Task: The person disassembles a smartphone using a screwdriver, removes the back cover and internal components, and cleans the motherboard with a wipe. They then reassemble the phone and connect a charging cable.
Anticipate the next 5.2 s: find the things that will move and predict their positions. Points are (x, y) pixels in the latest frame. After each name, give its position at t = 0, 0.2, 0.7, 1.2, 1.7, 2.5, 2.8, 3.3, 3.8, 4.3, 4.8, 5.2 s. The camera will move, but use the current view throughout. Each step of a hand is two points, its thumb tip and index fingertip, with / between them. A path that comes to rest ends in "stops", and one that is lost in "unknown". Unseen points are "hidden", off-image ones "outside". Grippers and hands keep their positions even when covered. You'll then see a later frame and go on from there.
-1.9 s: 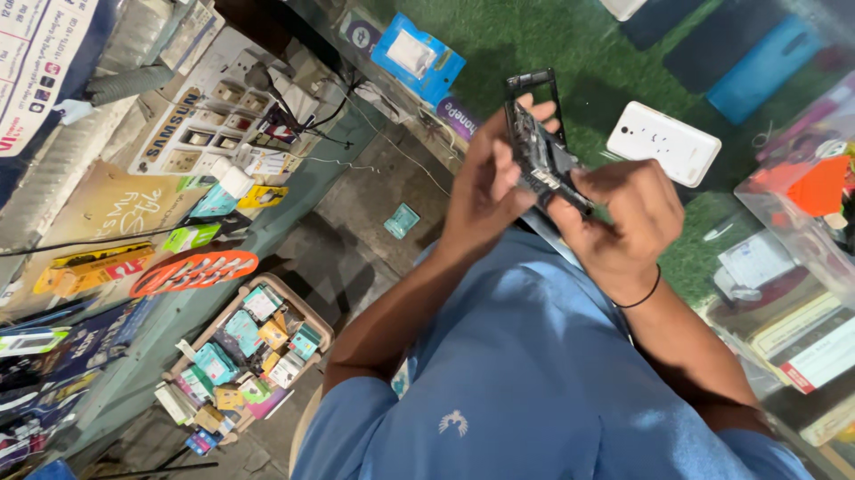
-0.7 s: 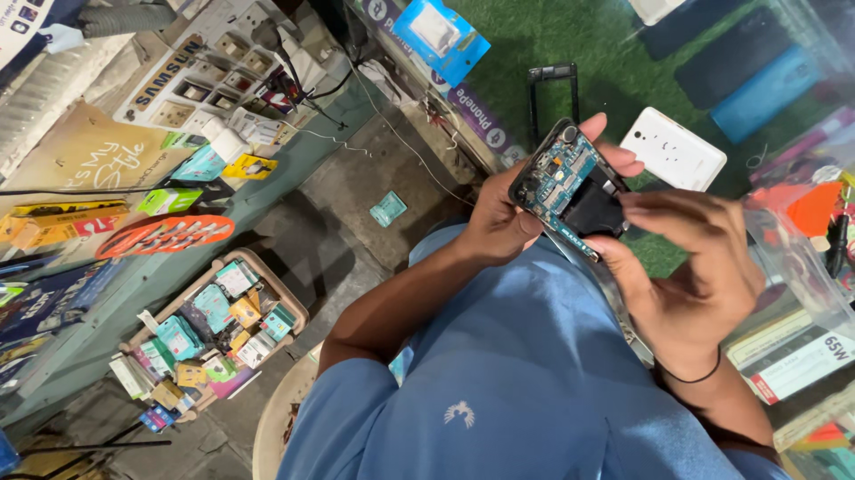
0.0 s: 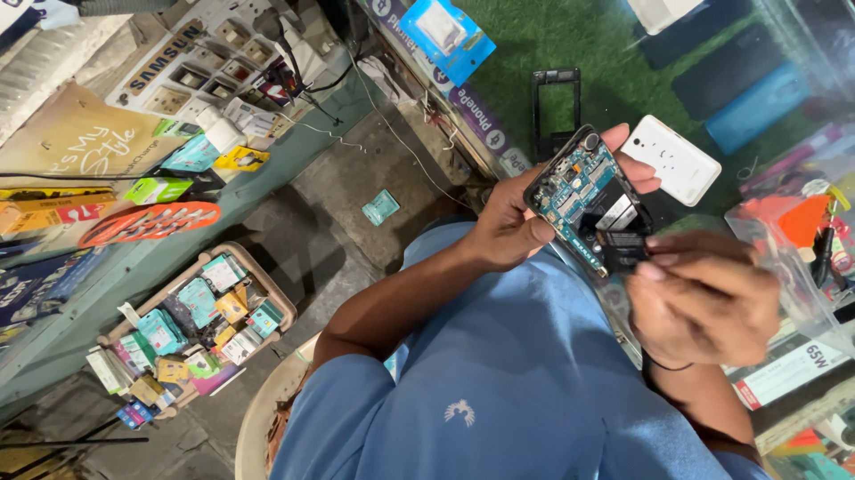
opened smartphone with exposed blue motherboard: (588, 200) (588, 200) (606, 218) (621, 243) (624, 249) (625, 244) (612, 233) (599, 206) (592, 202) (596, 225) (565, 229) (545, 233)
black phone battery: (624, 251) (621, 239) (604, 253) (621, 275) (622, 282) (616, 276) (602, 260) (588, 233) (580, 224) (581, 246) (543, 249) (512, 242)
left hand: (543, 229)/(609, 142) (538, 217)/(616, 152) (542, 217)/(641, 169) (558, 257)/(656, 211) (560, 266)/(656, 212) (559, 261)/(659, 214) (540, 243)/(651, 208) (612, 234)/(647, 187) (600, 214)/(628, 194) (599, 237)/(619, 238) (555, 247)/(572, 231) (523, 241)/(535, 227)
right hand: (622, 253)/(655, 260) (626, 249)/(662, 243) (596, 287)/(619, 260) (610, 301)/(615, 290) (614, 305)/(617, 296) (612, 296)/(609, 289) (597, 287)/(600, 274) (594, 278)/(599, 257) (570, 265)/(613, 238) (572, 274)/(671, 180) (556, 292)/(620, 226) (543, 287)/(623, 234)

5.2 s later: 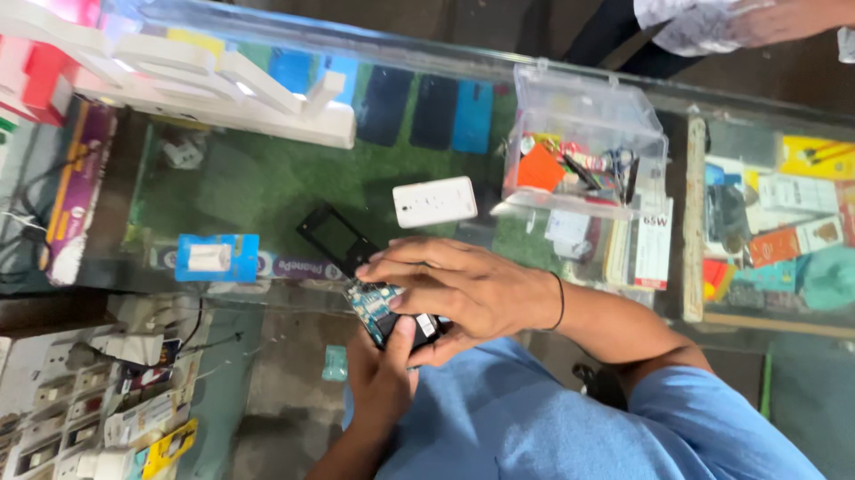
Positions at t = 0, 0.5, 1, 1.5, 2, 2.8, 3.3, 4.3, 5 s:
opened smartphone with exposed blue motherboard: (397, 316) (391, 283) (391, 276) (391, 278) (395, 276) (264, 252) (270, 259) (235, 284) (274, 287)
black phone battery: (399, 329) (405, 298) (405, 289) (406, 291) (399, 294) (266, 266) (271, 271) (238, 297) (277, 302)
left hand: (405, 323)/(407, 303) (413, 289)/(417, 271) (409, 281)/(418, 259) (410, 282)/(418, 262) (399, 279)/(410, 258) (268, 250)/(280, 226) (272, 258)/(286, 231) (236, 286)/(249, 257) (279, 288)/(290, 263)
right hand: (410, 367)/(399, 302) (409, 342)/(376, 256) (410, 321)/(380, 239) (407, 328)/(385, 255) (426, 326)/(405, 235) (493, 340)/(503, 322) (458, 229)/(503, 200) (437, 320)/(435, 311) (345, 266)/(360, 247)

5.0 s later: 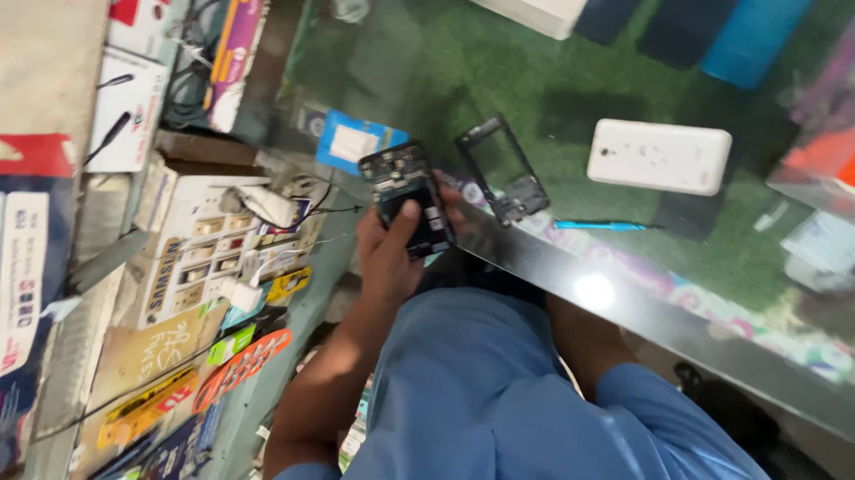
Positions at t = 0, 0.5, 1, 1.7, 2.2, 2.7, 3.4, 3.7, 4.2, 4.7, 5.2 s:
opened smartphone with exposed blue motherboard: (407, 200) (433, 174) (431, 153) (536, 245) (557, 244) (539, 231) (522, 222) (522, 222) (519, 219) (515, 221) (511, 217)
black phone battery: (406, 217) (430, 191) (429, 170) (530, 263) (546, 259) (530, 248) (511, 236) (512, 235) (507, 233) (504, 236) (500, 232)
black touchscreen smartphone: hidden hidden (627, 399) (662, 272) (634, 244) (615, 243) (600, 249) (598, 251) (595, 250) stops
left hand: (412, 204)/(430, 176) (440, 176)/(461, 149) (434, 152)/(454, 125) (541, 249)/(571, 218) (557, 249)/(587, 222) (536, 233)/(569, 206) (518, 218)/(553, 195) (516, 219)/(551, 194) (511, 216)/(547, 194) (508, 220)/(543, 197) (502, 216)/(537, 193)
right hand: (479, 183)/(502, 165) (535, 249)/(565, 232) (594, 403)/(666, 389) (590, 308)/(720, 284) (572, 284)/(694, 251) (561, 285)/(667, 242) (632, 256)/(611, 219) (644, 256)/(607, 214) (595, 312)/(600, 232) (641, 263)/(629, 234) (606, 369)/(596, 310)

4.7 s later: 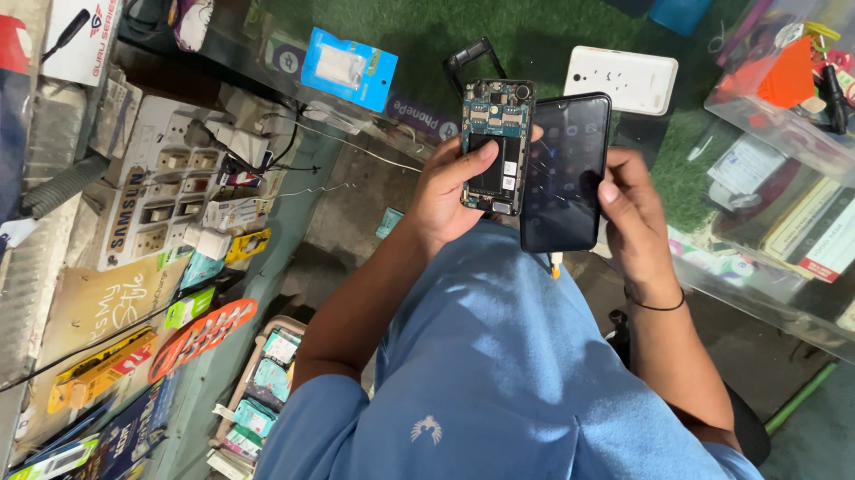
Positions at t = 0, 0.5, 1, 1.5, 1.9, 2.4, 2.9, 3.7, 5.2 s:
right hand: (603, 181)/(591, 160) (578, 269)/(567, 223) (605, 267)/(599, 217) (588, 189)/(606, 114) (597, 218)/(597, 169) (578, 200)/(594, 132) (594, 259)/(589, 216) (593, 287)/(583, 247) (595, 256)/(593, 196)

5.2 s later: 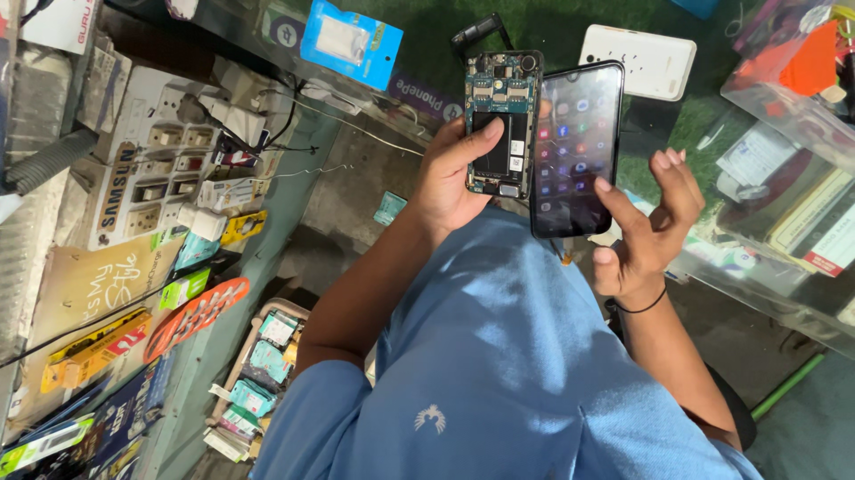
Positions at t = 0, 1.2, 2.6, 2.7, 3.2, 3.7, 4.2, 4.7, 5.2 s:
opened smartphone with exposed blue motherboard: (502, 125) (510, 126) (516, 133) (517, 135) (523, 140) (518, 149) (494, 158) (499, 159) (509, 164)
black phone battery: (492, 141) (498, 143) (505, 150) (505, 151) (511, 156) (509, 166) (484, 174) (491, 175) (501, 180)
black touchscreen smartphone: (576, 149) (583, 150) (588, 158) (588, 158) (594, 162) (641, 191) (652, 195) (646, 168) (651, 167)
left hand: (494, 124)/(528, 102) (502, 125)/(535, 100) (509, 131)/(540, 111) (510, 132)/(542, 111) (518, 139)/(553, 119) (517, 152)/(545, 111) (495, 160)/(520, 102) (500, 159)/(527, 105) (509, 166)/(540, 121)
right hand: (602, 246)/(601, 185) (544, 232)/(590, 177) (562, 241)/(598, 196) (557, 234)/(597, 185) (533, 226)/(633, 149) (575, 237)/(679, 209) (593, 229)/(691, 204) (596, 203)/(686, 177) (607, 202)/(679, 179)

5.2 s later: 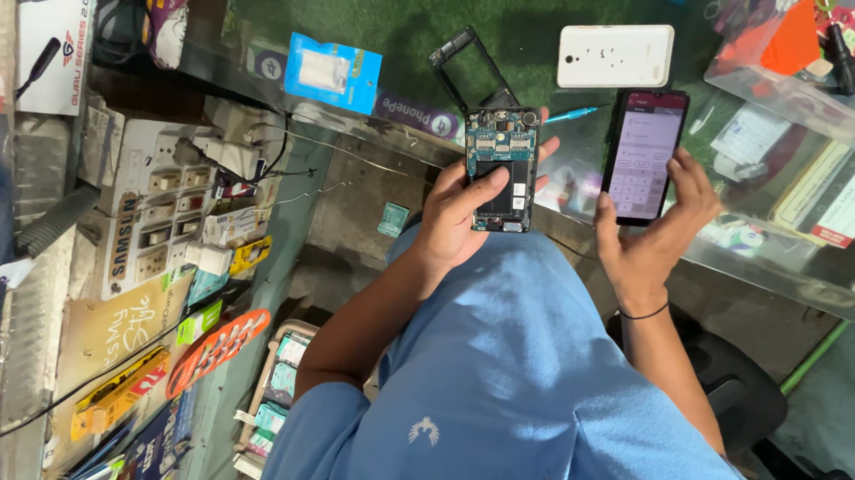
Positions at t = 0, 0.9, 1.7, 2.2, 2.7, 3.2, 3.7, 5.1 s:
opened smartphone with exposed blue motherboard: (501, 171) (527, 174) (513, 181) (526, 183) (541, 187) (537, 188) stops
black phone battery: (494, 188) (520, 193) (507, 199) (519, 200) (531, 204) (530, 206) stops
left hand: (501, 174)/(527, 126) (529, 180)/(555, 154) (519, 184)/(541, 147) (532, 186)/(557, 151) (544, 190)/(571, 160) (541, 191)/(567, 159) stops
right hand: (605, 196)/(674, 166) (556, 241)/(576, 225) (638, 219)/(637, 206) (636, 218)/(635, 207) (636, 234)/(635, 224) (622, 222)/(622, 215) (629, 214)/(628, 203) (642, 212)/(641, 206)

